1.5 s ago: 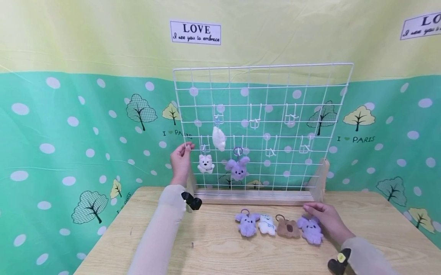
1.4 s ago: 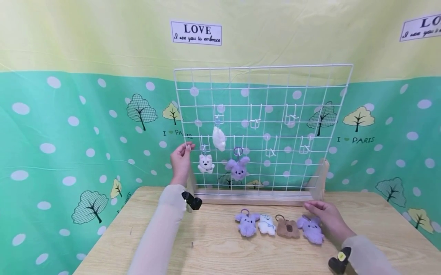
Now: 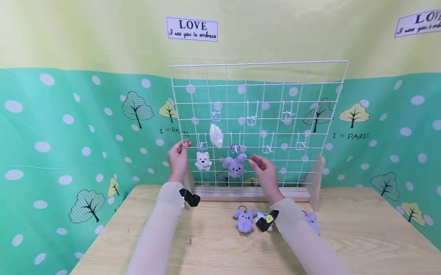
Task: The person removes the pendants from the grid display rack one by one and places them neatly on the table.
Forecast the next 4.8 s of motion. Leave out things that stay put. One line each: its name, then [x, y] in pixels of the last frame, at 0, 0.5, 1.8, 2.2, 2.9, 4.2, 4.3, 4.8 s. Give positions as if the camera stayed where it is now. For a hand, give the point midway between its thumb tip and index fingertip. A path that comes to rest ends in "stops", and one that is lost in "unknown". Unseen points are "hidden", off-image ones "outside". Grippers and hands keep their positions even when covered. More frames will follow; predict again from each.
purple plush bunny pendant: [235, 166] [235, 166] [231, 168] [233, 174] [240, 186] [248, 245] [249, 248] [248, 261]
right hand: [249, 159] [242, 153] [234, 154] [235, 157] [243, 170] [250, 229] [250, 233] [249, 246]

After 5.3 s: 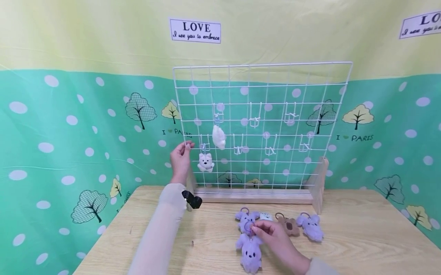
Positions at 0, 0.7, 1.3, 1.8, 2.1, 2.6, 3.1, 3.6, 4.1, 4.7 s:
right hand: [249, 231] [251, 229] [253, 230] [251, 216] [245, 206] [231, 162] [225, 131] [219, 119] [215, 119] [214, 118]

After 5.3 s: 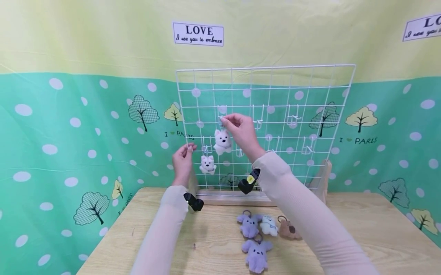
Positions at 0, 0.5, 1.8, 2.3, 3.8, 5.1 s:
white plush dog pendant: [223, 142] [226, 148] [274, 219] [283, 243] [283, 256] [283, 257]
right hand: [219, 120] [224, 123] [277, 198] [284, 226] [278, 235] [270, 217]

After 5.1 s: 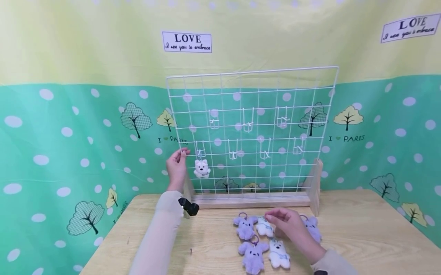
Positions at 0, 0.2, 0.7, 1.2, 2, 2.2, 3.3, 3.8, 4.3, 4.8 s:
white plush dog pendant: [201, 169] [201, 169] [201, 169] [201, 169] [201, 169] [201, 169] [198, 172] [213, 184] [237, 198] [262, 218]
right hand: [264, 217] [258, 213] [235, 197] [216, 179] [202, 159] [199, 156] [194, 156] [210, 167] [237, 182] [263, 198]

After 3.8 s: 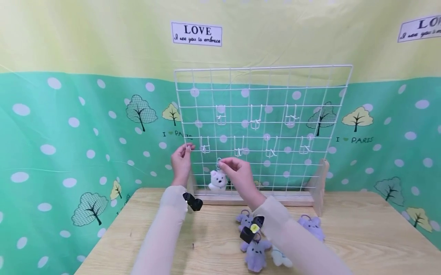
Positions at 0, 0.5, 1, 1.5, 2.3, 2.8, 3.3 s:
white plush dog pendant: [218, 181] [241, 196] [266, 217] [289, 233] [305, 259] [302, 256] [301, 255]
right hand: [216, 164] [242, 180] [268, 198] [293, 217] [308, 242] [304, 240] [300, 236]

